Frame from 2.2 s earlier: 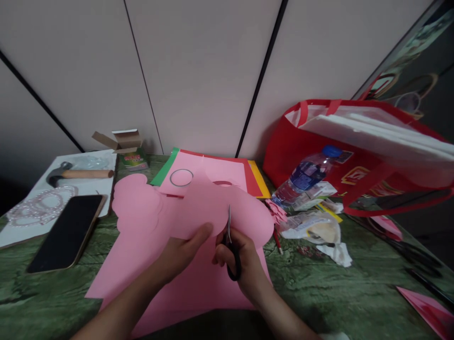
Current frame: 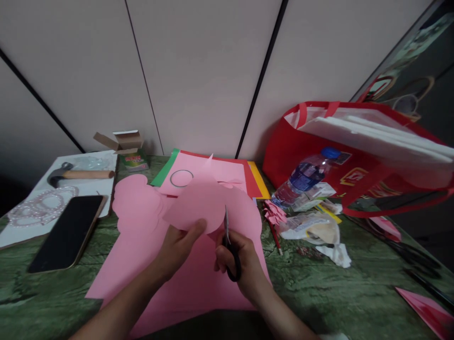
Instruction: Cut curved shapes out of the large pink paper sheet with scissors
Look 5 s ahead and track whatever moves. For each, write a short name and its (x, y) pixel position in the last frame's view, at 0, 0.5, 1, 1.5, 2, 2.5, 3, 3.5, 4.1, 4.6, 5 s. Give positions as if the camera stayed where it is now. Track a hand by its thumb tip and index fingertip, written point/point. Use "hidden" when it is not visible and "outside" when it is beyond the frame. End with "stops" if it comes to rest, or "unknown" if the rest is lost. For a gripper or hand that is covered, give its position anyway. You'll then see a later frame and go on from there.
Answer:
left hand: (202, 219)/(207, 219) (207, 223)/(205, 229) (211, 228)/(213, 233) (213, 229)/(214, 239) (212, 229)/(214, 239) (213, 230)/(216, 242) (211, 230)/(214, 241) (210, 228)/(213, 239) (208, 224)/(211, 226) (210, 227)/(213, 221) (211, 229)/(214, 222)
right hand: (213, 247)/(219, 253) (208, 250)/(215, 255) (210, 252)/(215, 246) (210, 253)/(215, 245) (210, 252)/(215, 245) (213, 251)/(217, 247) (214, 251)/(218, 250) (214, 250)/(218, 250) (212, 250)/(218, 247) stops

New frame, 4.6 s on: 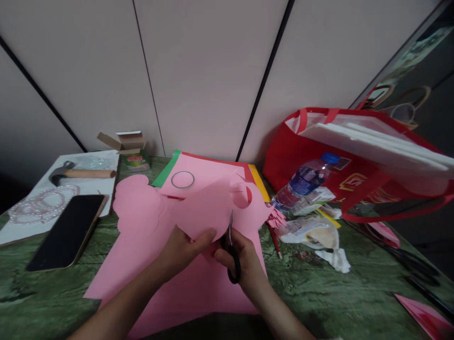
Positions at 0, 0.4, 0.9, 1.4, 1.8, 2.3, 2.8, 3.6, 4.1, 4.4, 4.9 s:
pink paper piece: (205, 211) (206, 210) (205, 211) (206, 209) (205, 207) (215, 212) (204, 212) (203, 210) stops
left hand: (211, 229)/(214, 223) (212, 230)/(215, 224) (212, 233)/(214, 240) (212, 232)/(217, 238) (210, 227)/(213, 235) (208, 225)/(206, 215) (213, 229)/(216, 230) (213, 229)/(217, 229) (213, 228)/(216, 234) (213, 229)/(213, 226) (211, 227)/(214, 228)

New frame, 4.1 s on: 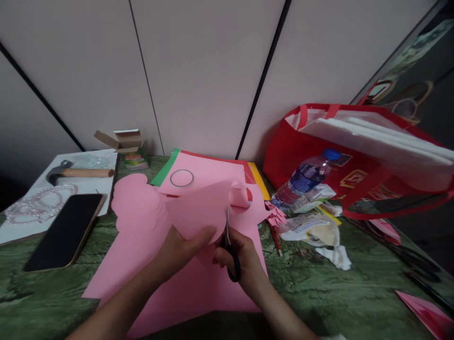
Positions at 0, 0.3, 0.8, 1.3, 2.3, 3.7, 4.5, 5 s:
left hand: (212, 226)/(215, 233) (212, 227)/(212, 225) (210, 225)/(213, 227) (208, 225)/(209, 221) (209, 222)/(208, 228) (217, 226)/(219, 227) (216, 226)/(218, 223) (214, 225)/(216, 227)

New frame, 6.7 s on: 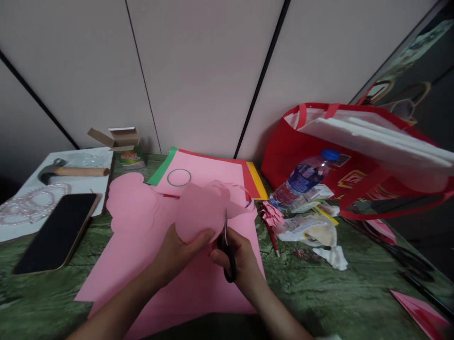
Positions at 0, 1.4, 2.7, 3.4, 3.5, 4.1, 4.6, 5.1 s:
left hand: (209, 229)/(209, 225) (206, 225)/(200, 242) (208, 225)/(205, 232) (213, 229)/(211, 245) (213, 229)/(212, 245) (212, 227)/(210, 239) (210, 226)/(211, 230) (207, 225)/(207, 232)

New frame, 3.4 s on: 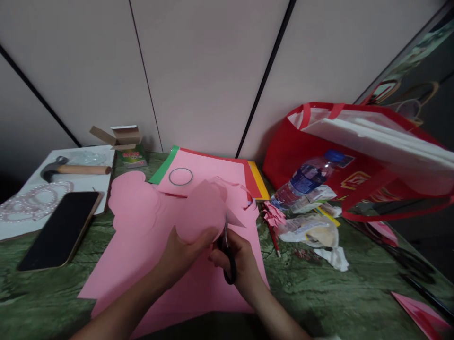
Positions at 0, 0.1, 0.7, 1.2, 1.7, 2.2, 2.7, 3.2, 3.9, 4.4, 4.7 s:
left hand: (215, 229)/(213, 245) (215, 229)/(213, 245) (213, 227)/(212, 238) (212, 226)/(212, 230) (209, 225)/(209, 232) (206, 221)/(199, 236) (210, 225)/(207, 232) (215, 229)/(215, 231) (215, 229)/(216, 241) (213, 228)/(211, 242) (213, 228)/(213, 245)

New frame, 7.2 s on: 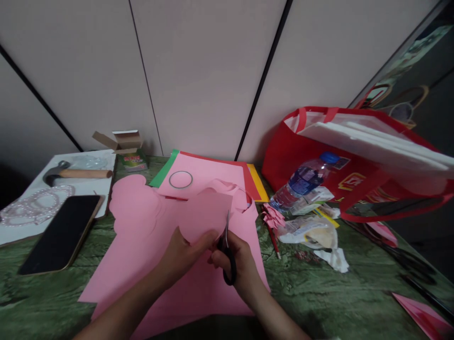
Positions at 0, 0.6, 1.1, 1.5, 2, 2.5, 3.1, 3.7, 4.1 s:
left hand: (215, 232)/(217, 247) (213, 233)/(213, 251) (214, 231)/(211, 254) (212, 229)/(208, 250) (207, 223)/(205, 237) (216, 232)/(220, 235) (213, 231)/(216, 229) (212, 230)/(216, 240) (211, 228)/(217, 238)

